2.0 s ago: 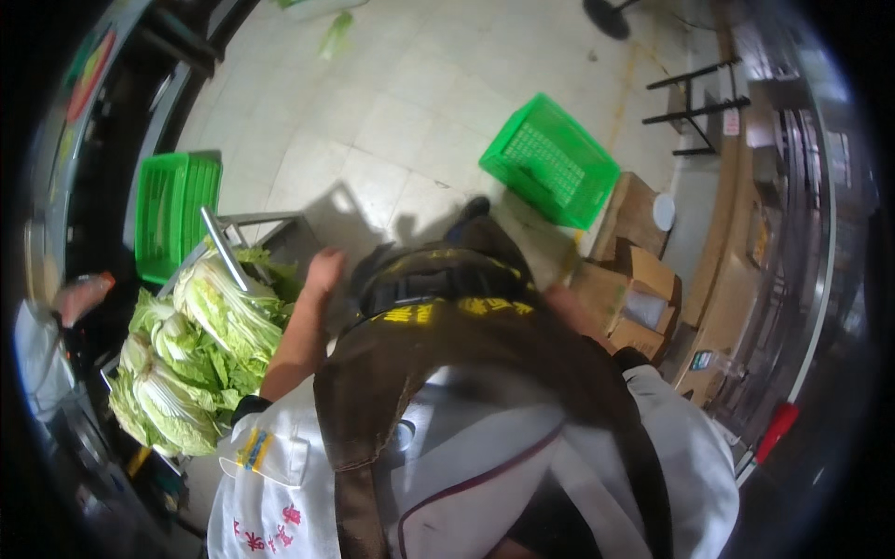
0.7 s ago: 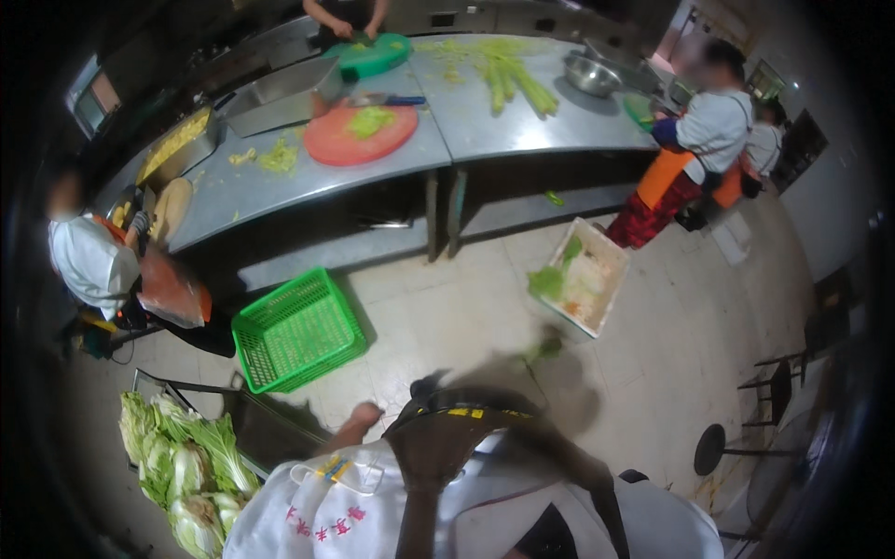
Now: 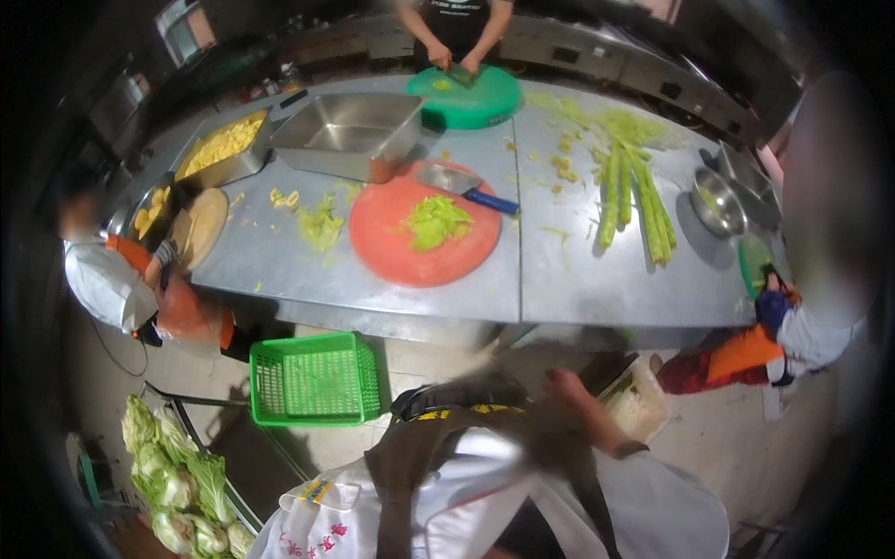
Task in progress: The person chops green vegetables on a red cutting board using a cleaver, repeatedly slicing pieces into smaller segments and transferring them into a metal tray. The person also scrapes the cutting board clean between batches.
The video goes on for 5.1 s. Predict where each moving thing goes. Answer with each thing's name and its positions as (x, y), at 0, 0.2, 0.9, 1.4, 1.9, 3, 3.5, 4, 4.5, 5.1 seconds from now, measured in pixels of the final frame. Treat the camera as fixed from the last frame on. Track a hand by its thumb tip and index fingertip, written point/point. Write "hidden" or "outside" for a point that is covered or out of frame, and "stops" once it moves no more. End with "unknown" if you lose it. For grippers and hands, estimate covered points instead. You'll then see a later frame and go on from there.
rectangular steel tray: (350, 134) (350, 134) (350, 134) (369, 113) (356, 130) (356, 140) stops
blue-handled cleaver: (456, 183) (456, 183) (456, 183) (456, 183) (456, 183) (496, 217) (450, 217) (453, 186) (403, 96) (420, 126)
pile of thin green vegetable slices: (436, 222) (436, 222) (436, 222) (436, 222) (436, 222) (451, 217) (448, 212) (455, 185) (395, 85) (377, 130)
left hand: (365, 461)/(362, 460) (373, 447)/(371, 445) (347, 189)/(340, 169) (394, 147)/(392, 141) (414, 147)/(411, 146) (456, 248)/(444, 204) (463, 220)/(445, 201) (468, 192)/(452, 177) (398, 79)/(383, 71) (400, 155)/(391, 141)
right hand: (544, 383)/(546, 375) (540, 285)/(541, 283) (521, 320)/(524, 304) (513, 327)/(522, 303) (512, 285)/(519, 277) (516, 260)/(515, 274) (460, 258)/(463, 269) (472, 242)/(476, 247) (407, 124)/(417, 129) (431, 159)/(432, 162)

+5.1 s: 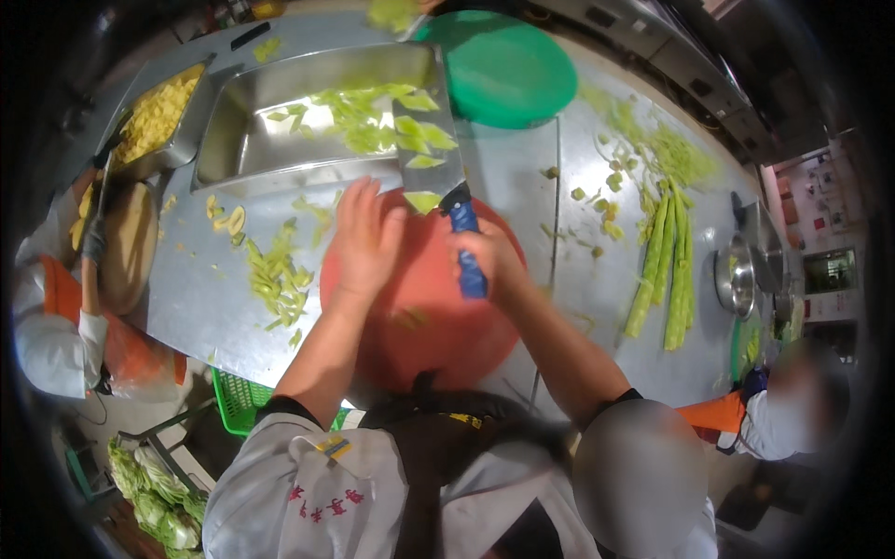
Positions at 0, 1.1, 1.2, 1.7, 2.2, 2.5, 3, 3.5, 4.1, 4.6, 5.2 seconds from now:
blue-handled cleaver: (436, 165) (479, 177) (482, 160) (535, 220) (519, 322) (518, 321) (512, 313) (502, 281) (502, 281) (502, 281) (498, 274)
peeled green celtuce stalk: (663, 254) (663, 254) (663, 254) (663, 254) (663, 254) (663, 254) (663, 254) (663, 254) (662, 243) (623, 261) (398, 290)
left hand: (396, 207)/(382, 179) (461, 247)/(471, 230) (456, 239)/(473, 224) (366, 139)/(385, 119) (404, 311)/(421, 302) (405, 311)/(409, 302) (300, 130)/(307, 107) (385, 220)/(381, 215) (425, 306)/(427, 301) (497, 308)/(520, 289) (391, 302)/(398, 262)
right hand: (449, 233)/(447, 227) (490, 292)/(480, 264) (492, 286)/(484, 254) (530, 312)/(524, 288) (531, 379)/(523, 370) (526, 379)/(520, 372) (509, 370)/(507, 366) (573, 307)/(576, 301) (644, 281)/(649, 280) (569, 308)/(567, 300) (495, 343)/(504, 338)

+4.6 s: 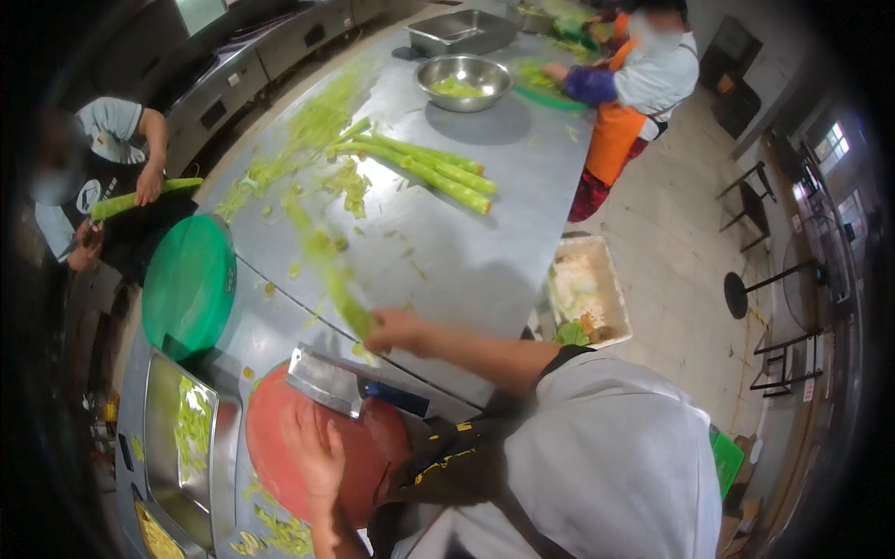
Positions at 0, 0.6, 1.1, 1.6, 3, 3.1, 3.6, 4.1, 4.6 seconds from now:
blue-handled cleaver: (338, 384) (338, 377) (347, 377) (325, 396) (334, 390) (332, 389) (342, 417) (328, 414) (338, 427)
peeled green celtuce stalk: (333, 277) (309, 473) (324, 484) (316, 488) (292, 464) stops
left hand: (327, 425)/(312, 404) (324, 477)/(294, 460) (340, 457)/(311, 445) (328, 429)/(313, 419) (320, 445)/(304, 424) (322, 443)/(305, 422) (328, 428)/(320, 421) (331, 429)/(318, 422) (328, 433)/(316, 429)
right hand: (367, 343)/(365, 337) (399, 404)/(405, 388) (428, 382)/(419, 375) (392, 420)/(389, 397) (380, 398)/(386, 379) (368, 397)/(371, 380) (384, 421)/(389, 403) (371, 425)/(375, 406) (378, 431)/(385, 412)

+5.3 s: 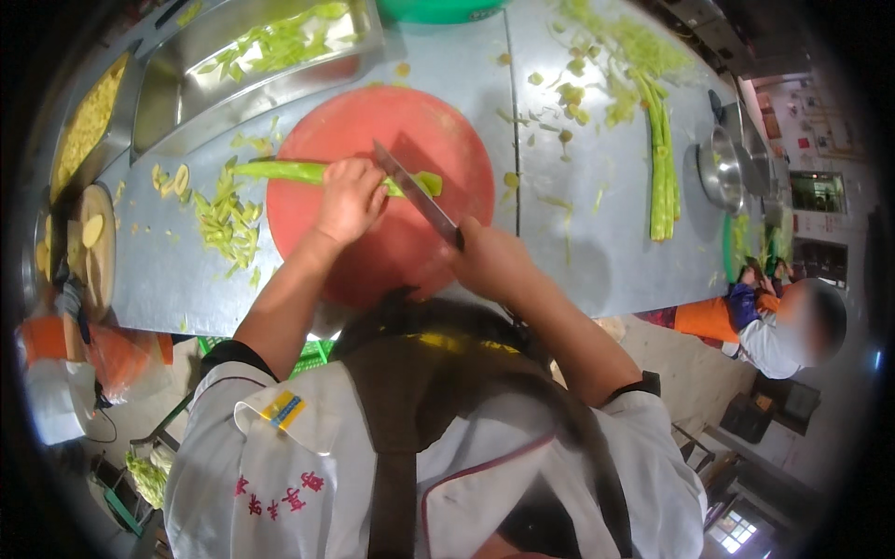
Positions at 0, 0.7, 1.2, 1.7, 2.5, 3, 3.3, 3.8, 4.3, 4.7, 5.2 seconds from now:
blue-handled cleaver: (421, 200) (411, 181) (410, 207) (402, 218) (367, 199) (390, 227) (374, 217) (360, 220) (383, 224) (381, 238) (370, 244)
peeled green celtuce stalk: (327, 173) (333, 193) (331, 196) (320, 199) (319, 194) (316, 209) (316, 207) (308, 207) (346, 222) (351, 222) (336, 225)
left hand: (384, 191)/(381, 178) (381, 210)/(379, 186) (384, 208)/(384, 190) (364, 207)/(363, 192) (345, 206)/(340, 192) (351, 219)/(349, 202) (350, 216)/(346, 200) (333, 215)/(327, 202) (347, 233)/(343, 215) (353, 237)/(351, 217) (332, 234)/(331, 221)
right hand: (447, 250)/(467, 243) (432, 230)/(448, 220) (438, 257)/(453, 247) (434, 264)/(450, 251) (397, 244)/(411, 234) (427, 272)/(441, 258) (404, 256)/(418, 246) (394, 260)/(406, 247) (417, 269)/(431, 254) (418, 285)/(433, 272) (409, 288)/(421, 272)

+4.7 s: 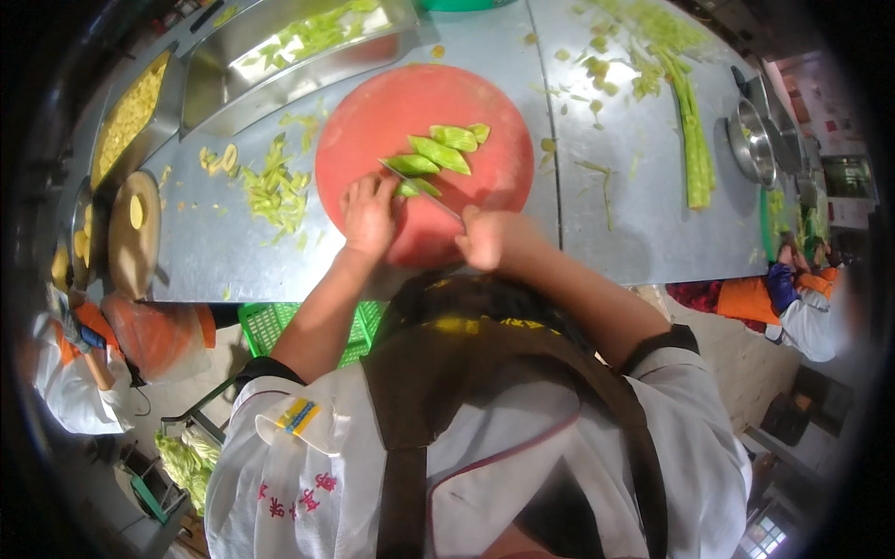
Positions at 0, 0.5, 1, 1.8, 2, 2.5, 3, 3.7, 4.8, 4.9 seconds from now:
blue-handled cleaver: (427, 194) (415, 200) (396, 196) (504, 133) (501, 134) (509, 139) (527, 167) (529, 165) (439, 185) (431, 178)
peeled green celtuce stalk: (397, 187) (382, 191) (370, 191) (443, 148) (441, 124) (426, 116) (419, 106) stops
left hand: (399, 201)/(397, 181) (378, 199)/(377, 185) (363, 201)/(362, 191) (444, 177)/(439, 126) (437, 143)/(445, 96) (454, 147)/(473, 109) (482, 141)/(486, 140) (420, 188)/(426, 167) (408, 184)/(406, 179) (406, 187)/(405, 182)
right hand: (463, 239)/(477, 228) (454, 241)/(466, 227) (435, 234)/(448, 219) (522, 179)/(529, 177) (516, 182)/(522, 180) (516, 182)/(522, 181) (529, 200)/(529, 207) (533, 208)/(544, 209) (470, 222)/(481, 211) (468, 221)/(481, 209)

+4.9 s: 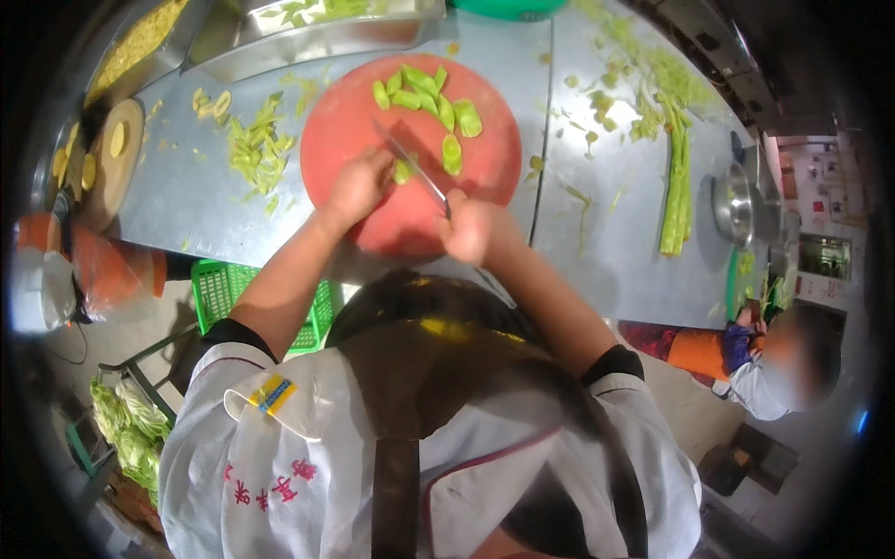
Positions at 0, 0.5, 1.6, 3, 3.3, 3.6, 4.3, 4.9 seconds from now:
left hand: (389, 172)/(388, 168) (390, 173)/(387, 170) (391, 174)/(388, 171) (390, 176)/(391, 173) (389, 174)/(389, 165) (387, 175)/(389, 168) (387, 175)/(388, 170) (368, 125)/(413, 118)
right hand: (443, 218)/(458, 209) (441, 222)/(458, 214) (442, 229)/(461, 221) (446, 223)/(465, 217) (451, 219)/(468, 213) (452, 221)/(470, 215) (439, 226)/(458, 215) (473, 186)/(463, 209)

